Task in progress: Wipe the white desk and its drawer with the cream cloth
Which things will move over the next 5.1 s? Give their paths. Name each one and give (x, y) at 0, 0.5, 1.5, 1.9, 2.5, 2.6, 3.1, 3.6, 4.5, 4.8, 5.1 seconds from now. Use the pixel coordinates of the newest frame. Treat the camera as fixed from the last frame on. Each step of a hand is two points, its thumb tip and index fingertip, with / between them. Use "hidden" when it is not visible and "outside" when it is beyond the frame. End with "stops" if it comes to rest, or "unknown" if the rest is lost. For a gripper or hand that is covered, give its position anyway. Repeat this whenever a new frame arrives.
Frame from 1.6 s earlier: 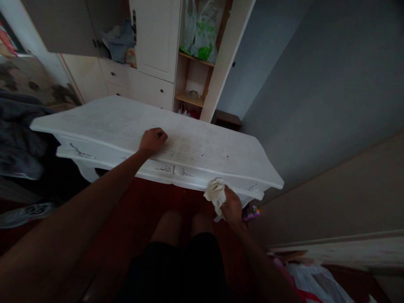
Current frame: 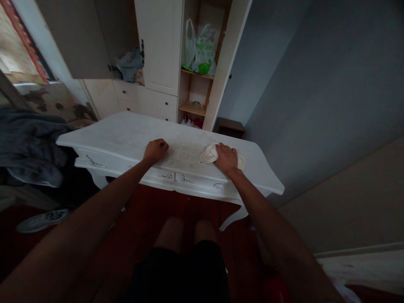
right hand: (216, 156)/(216, 147) (253, 159)/(253, 152) (271, 160)/(265, 170) (264, 165)/(261, 167) (265, 165)/(263, 168) (267, 165)/(264, 170) (269, 167)/(265, 173) (279, 180)/(272, 184) (226, 184)/(217, 190) (223, 184)/(213, 188) (221, 183)/(217, 189)

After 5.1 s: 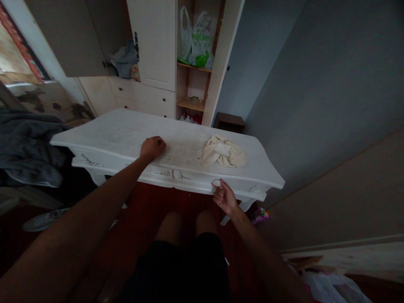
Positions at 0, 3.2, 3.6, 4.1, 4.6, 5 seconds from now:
cream cloth: (224, 153) (224, 160) (211, 184) (198, 189) (197, 184) (217, 186)
white desk drawer: (217, 183) hidden (216, 219) (221, 220) (220, 219) (214, 215)
left hand: (163, 143)/(163, 144) (226, 164)/(221, 152) (206, 199)/(214, 184) (205, 199)/(200, 184) (215, 186)/(209, 175) (235, 191)/(231, 178)

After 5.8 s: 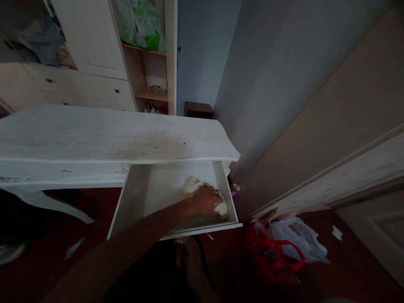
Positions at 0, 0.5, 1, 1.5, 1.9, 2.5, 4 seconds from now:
cream cloth: (203, 195) (195, 213) (174, 196) (156, 181) (157, 184) hidden (160, 195)
white desk drawer: (175, 200) (175, 201) (183, 203) (188, 205) (191, 208) (191, 206) (191, 203)
left hand: (218, 211)/(218, 202) (203, 223)/(207, 219) unknown
right hand: (189, 235)/(175, 244) (187, 234)/(175, 249) (187, 237)/(179, 256) (187, 239)/(183, 261) (186, 241)/(183, 262) (187, 237)/(179, 250) (187, 244)/(180, 250)

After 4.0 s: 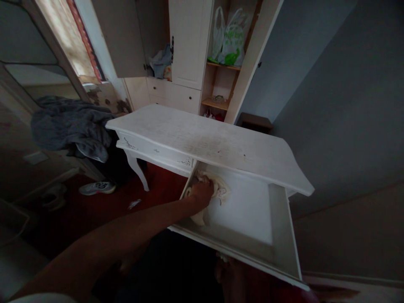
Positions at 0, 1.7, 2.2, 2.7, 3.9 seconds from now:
cream cloth: (210, 194) (257, 198) (263, 208) (273, 208) (215, 225)
white desk drawer: (239, 215) (227, 214) (225, 211) (222, 209) (233, 210)
left hand: (207, 193)/(212, 181) (246, 175)/(238, 171) (271, 192)/(271, 182) (279, 202)/(285, 188) (225, 253)/(244, 251)
right hand: (228, 254)/(218, 255) (224, 250)/(222, 243) unknown

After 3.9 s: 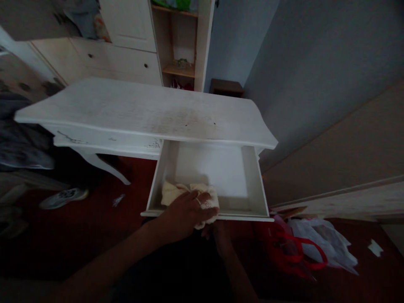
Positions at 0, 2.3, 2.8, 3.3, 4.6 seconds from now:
cream cloth: (193, 199) (196, 114) stops
white desk drawer: (209, 180) (206, 186) (205, 181) (206, 180) (208, 163)
left hand: (203, 220)/(219, 212) (189, 116)/(183, 94) (160, 115)/(158, 113) (160, 114)/(159, 114) (158, 115)/(158, 117)
right hand: (209, 215)/(200, 227) (205, 217)/(204, 212) (210, 216)/(201, 225) (210, 216)/(198, 220) (211, 174)/(203, 181)

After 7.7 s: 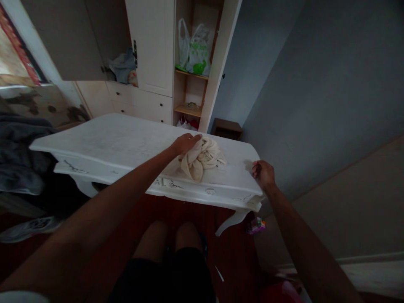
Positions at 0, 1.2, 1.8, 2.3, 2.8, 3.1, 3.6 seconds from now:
cream cloth: (201, 157) (186, 205) (178, 196) (204, 212) (231, 215) (244, 213) (233, 214)
left hand: (199, 135)/(193, 141) (181, 215)/(181, 200) (181, 192)/(171, 187) (207, 207)/(204, 199) (240, 205)/(239, 199) (261, 208)/(255, 205) (238, 206)/(232, 201)

